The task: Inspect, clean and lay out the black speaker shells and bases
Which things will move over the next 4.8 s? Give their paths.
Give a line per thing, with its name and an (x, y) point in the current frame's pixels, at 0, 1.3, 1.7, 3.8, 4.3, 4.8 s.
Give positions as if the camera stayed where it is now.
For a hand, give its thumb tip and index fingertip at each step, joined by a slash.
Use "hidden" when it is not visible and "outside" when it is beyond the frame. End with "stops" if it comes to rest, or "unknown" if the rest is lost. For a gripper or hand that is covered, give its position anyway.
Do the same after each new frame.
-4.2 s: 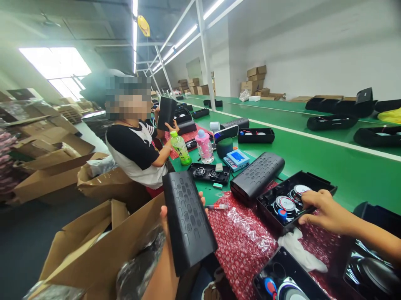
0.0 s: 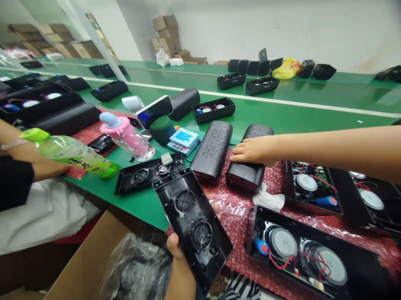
black patterned speaker shell: (193, 227) hidden (177, 257) (339, 298) outside (344, 278)
right hand: (260, 161)/(231, 162) (265, 209)/(270, 203) (299, 281)/(299, 272) outside outside (365, 298)/(368, 258)

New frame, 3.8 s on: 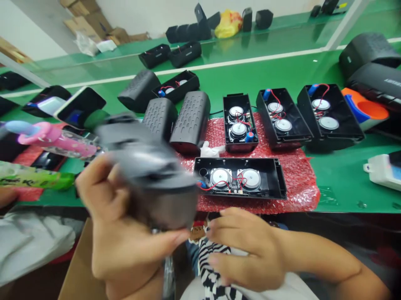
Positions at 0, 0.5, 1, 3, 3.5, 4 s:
black patterned speaker shell: (149, 173) (261, 186) (249, 183) (250, 175) hidden hidden
black speaker base with drivers: (177, 86) (177, 86) (177, 86) (177, 86) (191, 70) (208, 51)
left hand: (184, 206)/(137, 140) (249, 205)/(274, 161) (221, 201)/(246, 163) (258, 203)/(261, 161) unknown
right hand: (228, 277)/(212, 262) (266, 195)/(266, 151) (264, 191)/(256, 164) (217, 99)/(211, 89) unknown

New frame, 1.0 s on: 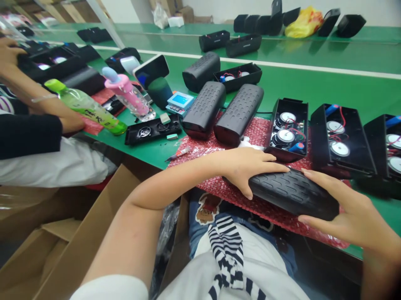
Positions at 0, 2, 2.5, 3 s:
black patterned speaker shell: (285, 190) (288, 183) hidden hidden
black speaker base with drivers: (239, 77) (239, 77) (260, 54) (283, 29)
left hand: (249, 195)/(288, 170) (292, 212)/(306, 173) unknown
right hand: (298, 204)/(303, 174) (276, 97)/(273, 87) unknown

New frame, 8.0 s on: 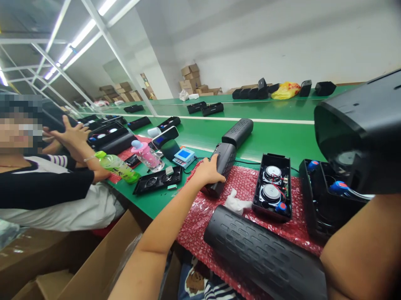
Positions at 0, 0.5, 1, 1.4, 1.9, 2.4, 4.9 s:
left hand: (225, 181)/(216, 156) (227, 175)/(217, 154) (223, 168)/(216, 153) (218, 166)/(210, 152) (217, 168)/(211, 155) (216, 168)/(211, 155) (225, 174)/(217, 154)

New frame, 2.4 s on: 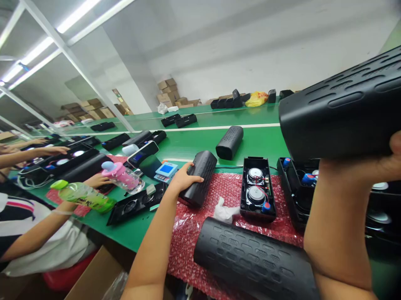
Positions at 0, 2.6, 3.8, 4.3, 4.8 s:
black patterned speaker shell: (348, 108) hidden hidden (339, 92) (237, 149)
black patterned speaker shell: (199, 178) (203, 179) (184, 178) (178, 182) (172, 185)
left hand: (201, 179)/(194, 167) (210, 184)/(200, 165) (182, 170)/(182, 172) (231, 138)/(223, 109) (238, 184)/(227, 128)

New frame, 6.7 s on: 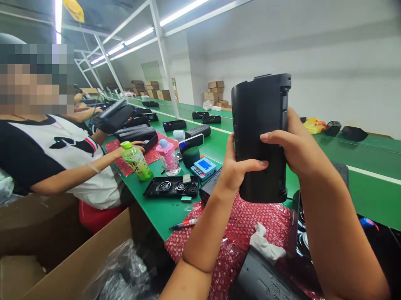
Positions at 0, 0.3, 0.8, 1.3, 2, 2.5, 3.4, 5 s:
left hand: (267, 163)/(248, 132) (270, 166)/(251, 130) (270, 166)/(246, 130) (274, 168)/(245, 131) (277, 169)/(246, 131) (275, 167)/(245, 132) (263, 158)/(244, 131) (285, 167)/(255, 136)
right hand: (259, 135)/(262, 108) (262, 138)/(269, 102) (260, 137)/(267, 102) (258, 140)/(264, 105) (257, 140)/(262, 104) (258, 139)/(262, 104) (257, 137)/(264, 105) (265, 142)/(271, 102)

